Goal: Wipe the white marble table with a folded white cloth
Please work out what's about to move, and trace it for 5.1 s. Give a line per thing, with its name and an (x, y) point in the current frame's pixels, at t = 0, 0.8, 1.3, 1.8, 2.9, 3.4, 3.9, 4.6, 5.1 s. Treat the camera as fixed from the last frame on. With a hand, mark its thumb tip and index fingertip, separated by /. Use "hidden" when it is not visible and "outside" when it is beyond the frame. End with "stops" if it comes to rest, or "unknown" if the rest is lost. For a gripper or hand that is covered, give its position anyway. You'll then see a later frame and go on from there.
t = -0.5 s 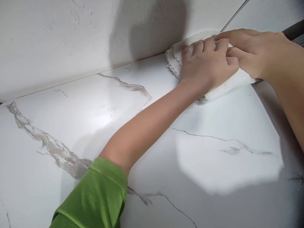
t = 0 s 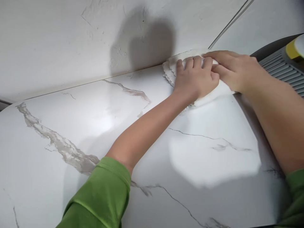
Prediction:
folded white cloth: (199, 78) (195, 148) (175, 213) (148, 160) (140, 92) stops
left hand: (213, 69)/(212, 64) (221, 160)/(220, 133) (196, 226)/(197, 186) (162, 155)/(167, 134) (134, 79)/(140, 74) stops
right hand: (211, 64)/(202, 57) (225, 151)/(211, 126) (194, 211)/(192, 176) (166, 152)/(160, 129) (158, 37)/(149, 27) unknown

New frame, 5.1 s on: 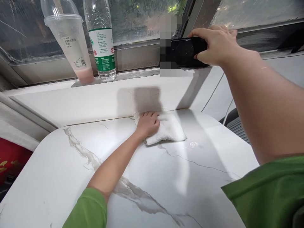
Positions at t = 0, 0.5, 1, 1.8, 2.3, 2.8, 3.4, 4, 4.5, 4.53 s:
folded white cloth: (161, 127) (161, 127) (161, 128) (161, 128) (160, 128) (161, 128) (160, 129) (158, 132) stops
left hand: (157, 119)/(160, 116) (156, 120)/(159, 116) (157, 120)/(159, 116) (157, 120)/(159, 116) (157, 119)/(159, 116) (157, 120)/(159, 116) (156, 120)/(159, 116) (159, 123)/(160, 118) stops
right hand: (188, 54)/(186, 41) (192, 45)/(187, 40) (179, 59)/(186, 40) (189, 55)/(200, 39) (187, 55)/(199, 40) (196, 45)/(200, 35) (213, 49)/(202, 45) (161, 119)/(154, 116) (161, 121)/(154, 119) (161, 121)/(155, 119)

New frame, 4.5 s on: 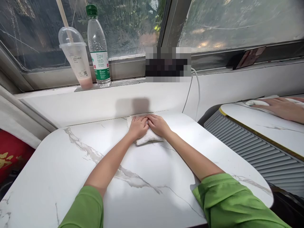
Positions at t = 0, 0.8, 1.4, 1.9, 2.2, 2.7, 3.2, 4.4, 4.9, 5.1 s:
folded white cloth: (147, 130) (146, 142) (141, 169) (139, 167) stops
left hand: (147, 123)/(149, 119) (146, 136)/(148, 129) (137, 161)/(142, 150) (135, 159)/(141, 149) stops
right hand: (149, 120)/(144, 119) (148, 132)/(144, 128) (156, 90)/(156, 79) (157, 71)/(164, 58) (156, 76)/(163, 58) (160, 73)/(165, 58) (160, 71)/(176, 58) (176, 59)/(178, 57) (167, 80)/(166, 74) (139, 138)/(131, 131)

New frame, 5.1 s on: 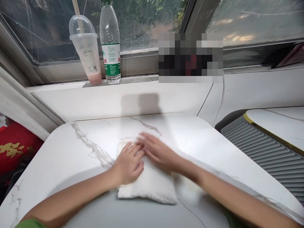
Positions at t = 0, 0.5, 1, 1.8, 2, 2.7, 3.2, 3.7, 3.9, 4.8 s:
folded white cloth: (146, 170) (146, 169) (155, 204) (193, 133) (181, 123) (176, 161) (161, 183) (148, 127) (148, 129) (123, 167)
left hand: (142, 161)/(148, 152) (142, 159)/(143, 144) (161, 193)/(160, 169) (195, 128)/(195, 120) (183, 116)/(183, 111) (183, 154)/(183, 141) (167, 175)/(168, 156) (147, 119)/(149, 114) (147, 121)/(149, 115) (120, 154)/(126, 144)
right hand: (148, 141)/(139, 132) (147, 148)/(138, 141) (162, 201)/(156, 177) (198, 130)/(191, 121) (186, 118)/(182, 111) (184, 157)/(180, 142) (169, 180)/(164, 158) (150, 121)/(147, 115) (150, 124)/(148, 117) (123, 160)/(122, 146)

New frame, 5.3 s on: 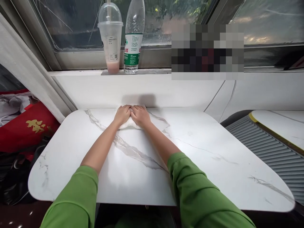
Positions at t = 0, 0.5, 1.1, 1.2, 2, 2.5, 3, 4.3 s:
folded white cloth: (132, 118) (127, 160) (102, 131) (101, 122) (66, 177) (60, 151) (84, 118) (109, 117)
left hand: (128, 109)/(132, 107) (126, 152)/(130, 140) (99, 126)/(103, 119) (99, 117)/(104, 112) (62, 171)/(68, 153) (55, 147)/(61, 136) (82, 115)/(87, 110) (107, 113)/(111, 107)
right hand: (132, 111)/(130, 109) (127, 156)/(126, 140) (100, 128)/(100, 120) (101, 119)/(101, 113) (61, 177)/(65, 156) (55, 151)/(59, 137) (84, 116)/(85, 110) (110, 114)/(106, 109)

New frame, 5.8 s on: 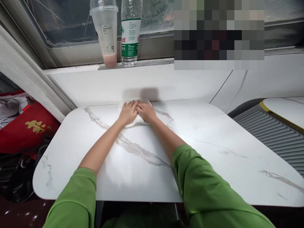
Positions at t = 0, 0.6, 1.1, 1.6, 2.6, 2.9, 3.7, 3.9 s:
folded white cloth: (136, 113) (168, 175) (168, 126) (163, 118) (214, 129) (197, 108) (203, 173) (192, 163)
left hand: (136, 110)/(138, 101) (174, 174)/(172, 151) (172, 124)/(172, 113) (168, 115)/(165, 106) (223, 128)/(214, 114) (203, 106)/(200, 98) (216, 177)/(208, 152) (202, 165)/(196, 144)
right hand: (138, 107)/(133, 108) (172, 168)/(160, 149) (172, 121)/(163, 116) (170, 113)/(164, 107) (223, 125)/(208, 115) (205, 104)/(198, 99) (215, 173)/(209, 150) (202, 161)/(193, 142)

